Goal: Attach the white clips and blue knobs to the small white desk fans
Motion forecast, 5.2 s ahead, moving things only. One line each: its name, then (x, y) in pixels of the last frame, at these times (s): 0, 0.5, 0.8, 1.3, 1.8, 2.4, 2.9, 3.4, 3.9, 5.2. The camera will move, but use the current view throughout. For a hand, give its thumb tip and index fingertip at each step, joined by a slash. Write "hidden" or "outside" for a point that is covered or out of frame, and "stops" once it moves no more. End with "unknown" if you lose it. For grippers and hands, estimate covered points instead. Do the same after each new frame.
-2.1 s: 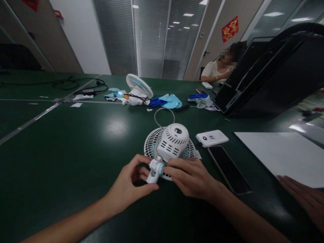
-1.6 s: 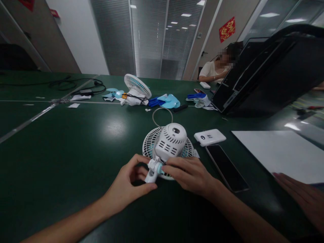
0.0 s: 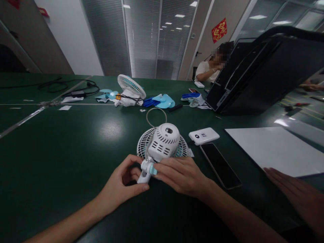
right hand: (162, 175)/(156, 168) (164, 177)/(155, 173) (161, 174)/(158, 170) (165, 174)/(157, 171) (163, 174)/(158, 171) (161, 179)/(158, 174) (164, 173)/(158, 169) (160, 176)/(160, 175) (163, 173)/(158, 171) (163, 180)/(156, 177)

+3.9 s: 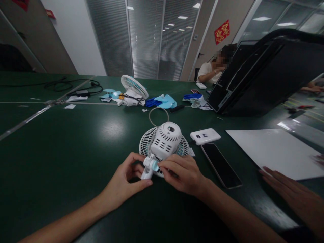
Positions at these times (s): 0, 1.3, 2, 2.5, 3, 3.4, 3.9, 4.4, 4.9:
small white desk fan: (166, 142) (166, 142) (166, 142) (166, 142) (166, 142) (165, 143) (166, 143) (77, 114) (58, 108)
light blue knob: (155, 165) (156, 165) (156, 165) (155, 165) (154, 165) (153, 163) (145, 158) (49, 125) (44, 113)
left hand: (151, 182)/(146, 164) (151, 182)/(146, 164) (150, 181)/(146, 164) (150, 181)/(146, 164) (149, 180)/(146, 164) (150, 179)/(147, 166) (146, 161)/(151, 158) (64, 126)/(56, 122) (52, 115)/(43, 109)
right hand: (164, 170)/(159, 168) (164, 177)/(158, 174) (165, 170)/(159, 166) (165, 171)/(159, 168) (164, 172)/(158, 169) (162, 174)/(155, 170) (162, 177)/(154, 173) (162, 179)/(155, 175) (164, 171)/(157, 167)

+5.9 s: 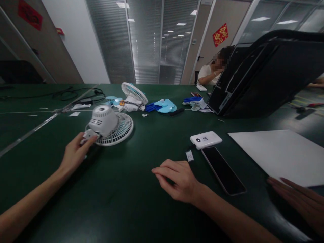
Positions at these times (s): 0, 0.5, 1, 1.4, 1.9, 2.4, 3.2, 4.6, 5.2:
small white desk fan: (109, 125) (167, 149) stops
white plastic clip: hidden hidden (133, 178) (135, 175) (141, 168) (145, 170) (148, 176) stops
left hand: (103, 138)/(101, 139) (148, 166)/(149, 155) (136, 184)/(142, 169) (139, 179)/(143, 159) (146, 173)/(149, 162) (145, 176)/(151, 163) (153, 190)/(153, 163) (154, 188)/(150, 172) (154, 188)/(149, 171)
right hand: (160, 177)/(153, 172) (151, 193)/(146, 184) (154, 202)/(142, 189) (163, 178)/(156, 167) (160, 177)/(151, 167) (163, 178)/(154, 172) (162, 172)/(155, 169) (165, 182)/(150, 174) (165, 174)/(154, 163)

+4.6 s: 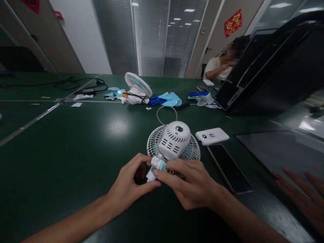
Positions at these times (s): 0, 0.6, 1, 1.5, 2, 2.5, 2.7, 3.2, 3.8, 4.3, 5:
right hand: (172, 177)/(156, 169) (171, 169)/(160, 157) (169, 173)/(158, 164) (170, 175)/(155, 169) (171, 178)/(154, 172) (170, 175)/(159, 163) (171, 178)/(154, 174) (168, 176)/(153, 171) (173, 176)/(157, 169) (170, 173)/(160, 162) (167, 171)/(160, 163)

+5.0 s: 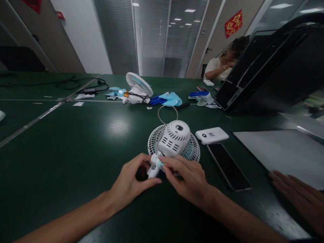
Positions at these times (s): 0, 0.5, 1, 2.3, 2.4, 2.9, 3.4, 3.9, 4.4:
light blue knob: (160, 164) (162, 165) (161, 165) (163, 164) (163, 163) (163, 165) (161, 163) (161, 162) (152, 154)
left hand: (160, 182)/(155, 165) (159, 179)/(156, 164) (160, 181)/(156, 166) (158, 179)/(156, 164) (157, 178)/(156, 163) (158, 179)/(157, 164) (157, 177)/(156, 162) (156, 176)/(156, 160) (152, 157)/(158, 151)
right hand: (168, 168)/(161, 160) (171, 171)/(161, 164) (168, 167)/(160, 162) (170, 167)/(169, 168) (171, 170)/(169, 170) (170, 170)/(174, 175) (167, 168)/(170, 171) (170, 169)/(167, 167) (166, 176)/(171, 178)

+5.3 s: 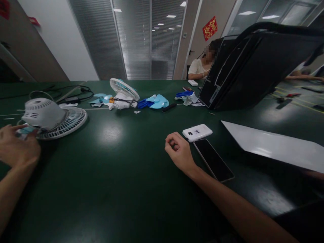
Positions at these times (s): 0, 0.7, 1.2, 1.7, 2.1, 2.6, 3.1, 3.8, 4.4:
small white desk fan: hidden (54, 118) (89, 122) (146, 141) (157, 145) stops
white plastic clip: hidden hidden hidden hidden hidden (123, 171) (125, 173) (135, 164) (136, 166)
light blue knob: hidden (56, 145) (77, 145) (111, 162) (144, 179) hidden hidden hidden hidden
right hand: (167, 144)/(167, 145) (162, 148)/(162, 149) (161, 150)/(161, 150) (148, 184)/(141, 179) (139, 201)/(131, 193) (146, 194)/(137, 185) (151, 187)/(140, 179) (154, 172)/(145, 163) (153, 177)/(141, 170)

